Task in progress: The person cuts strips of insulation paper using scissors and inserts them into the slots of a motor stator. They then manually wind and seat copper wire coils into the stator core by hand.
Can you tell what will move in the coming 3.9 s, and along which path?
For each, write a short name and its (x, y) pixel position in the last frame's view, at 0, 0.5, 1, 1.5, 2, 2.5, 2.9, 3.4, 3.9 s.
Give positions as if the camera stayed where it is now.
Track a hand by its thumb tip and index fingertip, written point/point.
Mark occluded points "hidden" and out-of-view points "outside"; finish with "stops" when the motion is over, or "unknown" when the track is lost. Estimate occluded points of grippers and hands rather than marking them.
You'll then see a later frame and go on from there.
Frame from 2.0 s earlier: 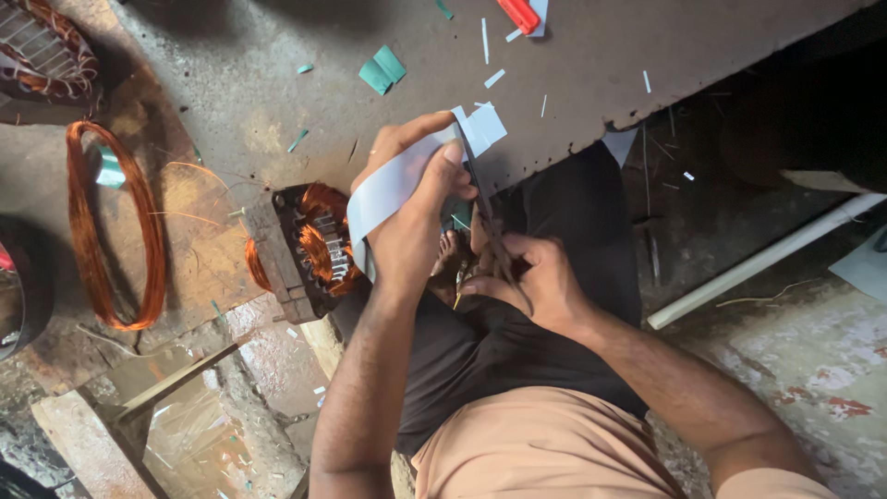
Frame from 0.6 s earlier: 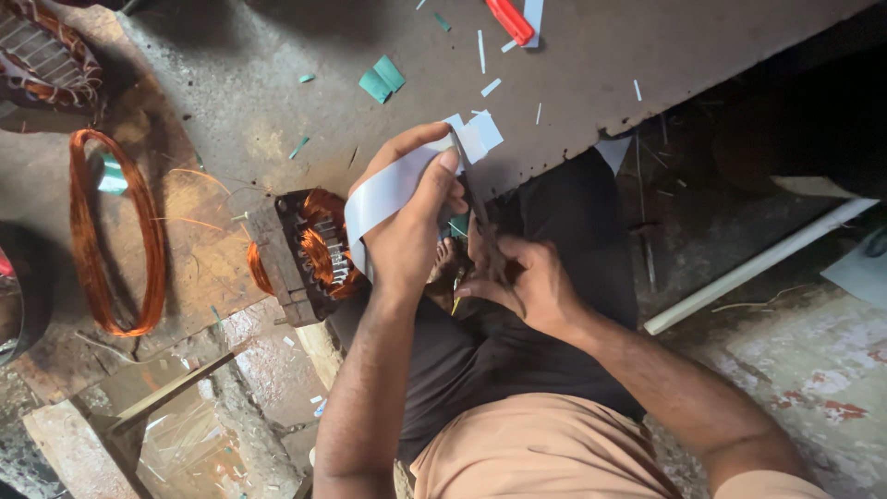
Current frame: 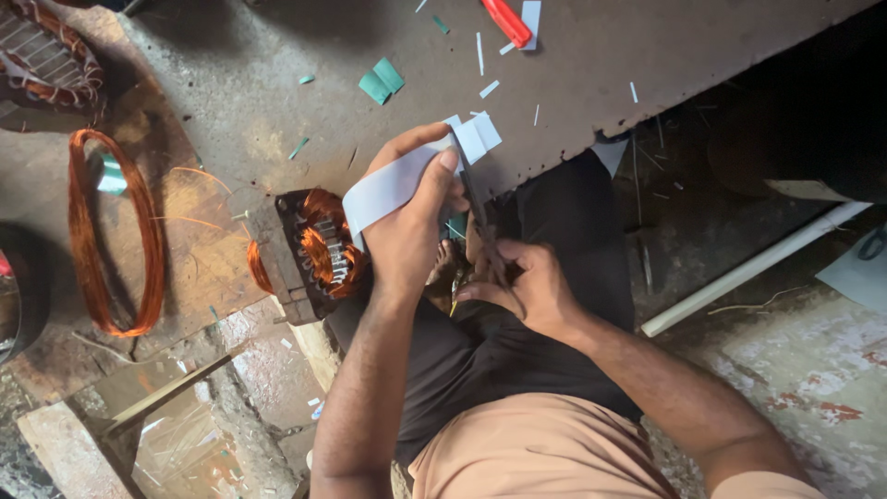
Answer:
large metal scissors: (480, 219) (478, 220) (478, 222) (479, 220) (480, 220) (478, 222) (480, 218) (488, 222) (591, 169)
long white insulation paper strip: (391, 186) (393, 183) (379, 196) (380, 193) (383, 190) (398, 179) (409, 173) (402, 150) (427, 71)
left hand: (447, 155)/(441, 129) (448, 157)/(443, 131) (450, 158)/(444, 132) (448, 159)/(442, 131) (437, 157)/(436, 130) (449, 156)/(445, 130) (441, 156)/(440, 129) (437, 138)/(439, 103) (421, 114)/(430, 76)
right hand: (460, 295)/(481, 278) (459, 292)/(478, 273) (459, 295)/(479, 269) (455, 299)/(474, 260) (462, 294)/(480, 276) (456, 292)/(483, 277) (457, 303)/(474, 260) (469, 295)/(482, 279) (534, 259)/(545, 235)

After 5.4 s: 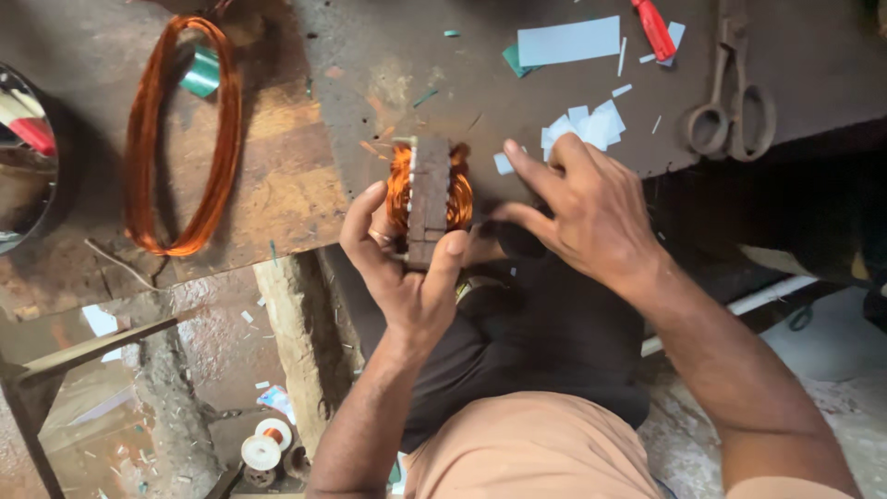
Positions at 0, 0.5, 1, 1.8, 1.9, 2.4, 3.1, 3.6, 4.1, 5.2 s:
motor stator with copper windings: (428, 198) (425, 203) (425, 203) (425, 203) (425, 203) (427, 212) (425, 212) (419, 211) (428, 216) (419, 216)
small white insulation paper piece: (503, 164) (508, 285) (513, 312) (531, 328) (529, 330) hidden hidden hidden hidden hidden
left hand: (464, 239)/(374, 192) (471, 314)/(451, 292) (501, 327)/(499, 311) (525, 333)/(517, 322) (499, 334)/(496, 332) (413, 198)/(394, 131) (420, 196)/(411, 164) (408, 197)/(403, 161) (420, 200)/(414, 158) (426, 204)/(424, 163)
right hand: (507, 221)/(510, 154) (520, 289)/(527, 267) (519, 324)/(527, 307) (539, 332)/(543, 323) (541, 320)/(547, 311) (477, 222)/(486, 219) (483, 213)/(482, 211) (483, 216)/(481, 208) (482, 219)/(498, 213) (475, 211)/(498, 208)

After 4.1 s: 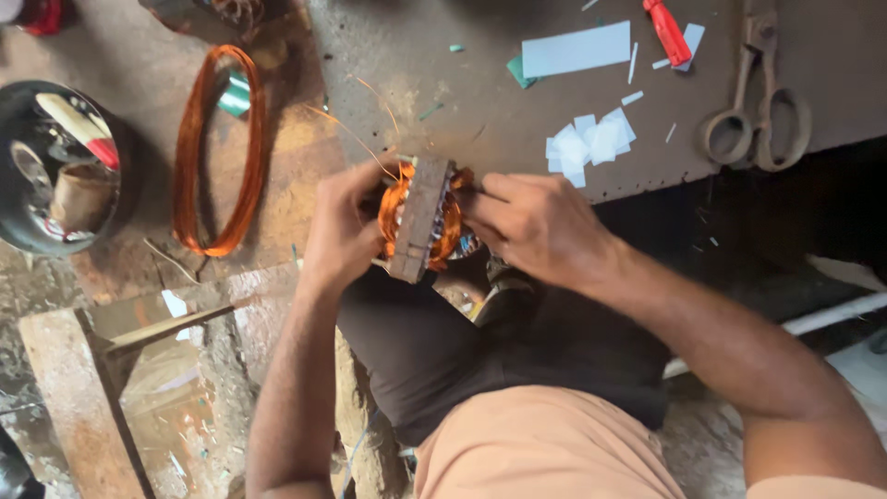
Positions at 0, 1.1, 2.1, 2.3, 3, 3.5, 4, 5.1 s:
left hand: (415, 202)/(410, 162) (420, 207)/(420, 168) (408, 200)/(408, 168) (407, 203)/(405, 164) (422, 201)/(408, 124) (428, 205)/(434, 143) (432, 195)/(372, 137) (396, 186)/(406, 153)
right hand: (472, 223)/(486, 217) (464, 214)/(487, 213) (465, 223)/(485, 225) (463, 223)/(481, 225) (483, 230)/(488, 227) (491, 215)/(481, 210) (459, 204)/(474, 172) (455, 191)/(464, 161)

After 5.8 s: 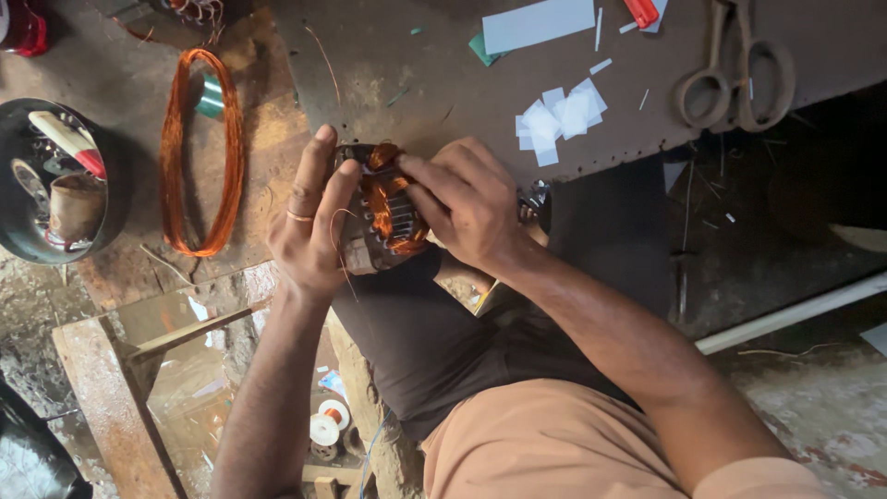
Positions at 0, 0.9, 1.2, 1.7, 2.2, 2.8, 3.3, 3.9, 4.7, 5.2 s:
motor stator with copper windings: (377, 208) (389, 211) (387, 207) (384, 209) (384, 219) (407, 202) (395, 195) (406, 204) (398, 205) (394, 210)
left hand: (350, 189)/(349, 157) (356, 196)/(362, 131) (348, 197)/(354, 126) (381, 190)/(358, 144) (366, 205)/(361, 154) (401, 196)/(400, 129) (396, 219)/(400, 79) (373, 181)/(396, 188) (394, 181)/(403, 194) (395, 190)/(413, 188)
right hand: (420, 188)/(413, 166) (410, 187)/(407, 121) (421, 190)/(411, 143) (416, 171)/(408, 101) (438, 173)/(445, 169) (426, 224)/(421, 215) (429, 204)/(406, 113) (444, 218)/(455, 183) (443, 218)/(448, 199) (449, 262)/(449, 242)

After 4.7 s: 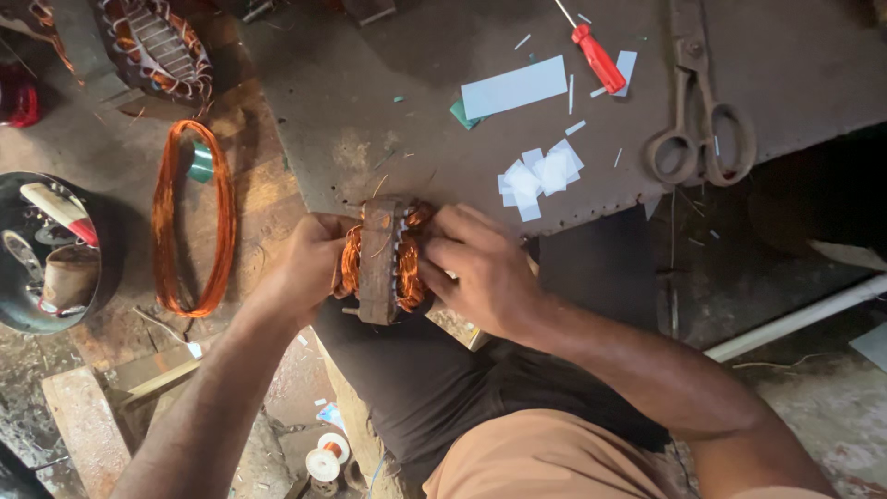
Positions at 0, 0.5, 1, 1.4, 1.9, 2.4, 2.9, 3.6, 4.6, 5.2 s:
left hand: (375, 233)/(385, 244) (377, 244)/(394, 240) (379, 252)/(388, 258) (373, 254)/(380, 241) (370, 258)/(382, 242) (377, 253)/(382, 236) (380, 250)/(388, 234) (374, 246)/(367, 225) (382, 243)/(381, 222) (376, 242)/(379, 220)
right hand: (424, 272)/(427, 255) (432, 316)/(431, 294) (457, 275)/(432, 261) (427, 269)/(410, 247) (422, 260)/(423, 245) (421, 249)/(423, 238) (424, 253)/(424, 240) (423, 261)/(426, 251) (439, 296)/(415, 274) (434, 293)/(415, 272)

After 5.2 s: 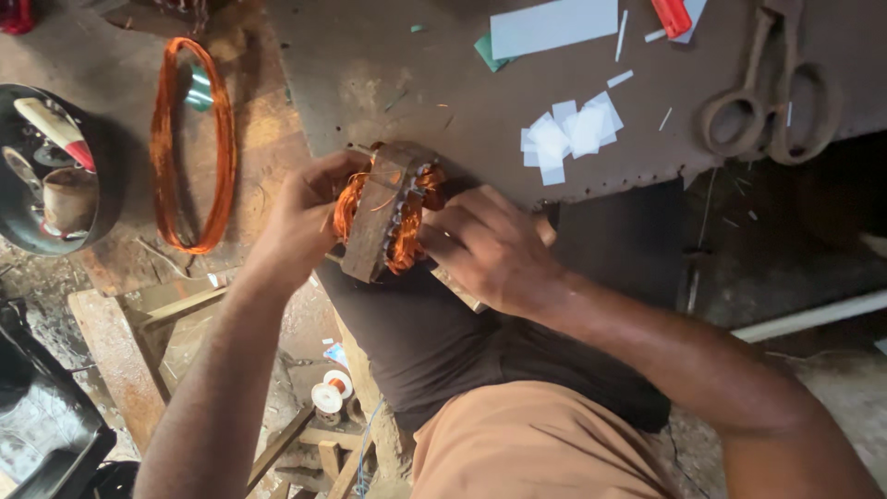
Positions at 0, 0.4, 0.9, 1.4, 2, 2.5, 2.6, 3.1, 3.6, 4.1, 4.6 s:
left hand: (384, 195)/(389, 171) (374, 195)/(379, 168) (387, 195)/(394, 170) (389, 201)/(396, 170) (366, 181)/(369, 166) (374, 216)/(390, 183) (382, 208)/(386, 188) (364, 209)/(375, 192) (371, 199)/(371, 179) (377, 194)/(377, 173) (382, 195)/(386, 168)
right hand: (443, 257)/(424, 234) (441, 266)/(422, 239) (444, 267)/(423, 240) (436, 286)/(425, 250) (464, 237)/(450, 226) (430, 221)/(445, 219) (425, 229)/(437, 221) (418, 242)/(415, 215) (427, 232)/(423, 195) (426, 270)/(422, 255) (436, 269)/(418, 249)

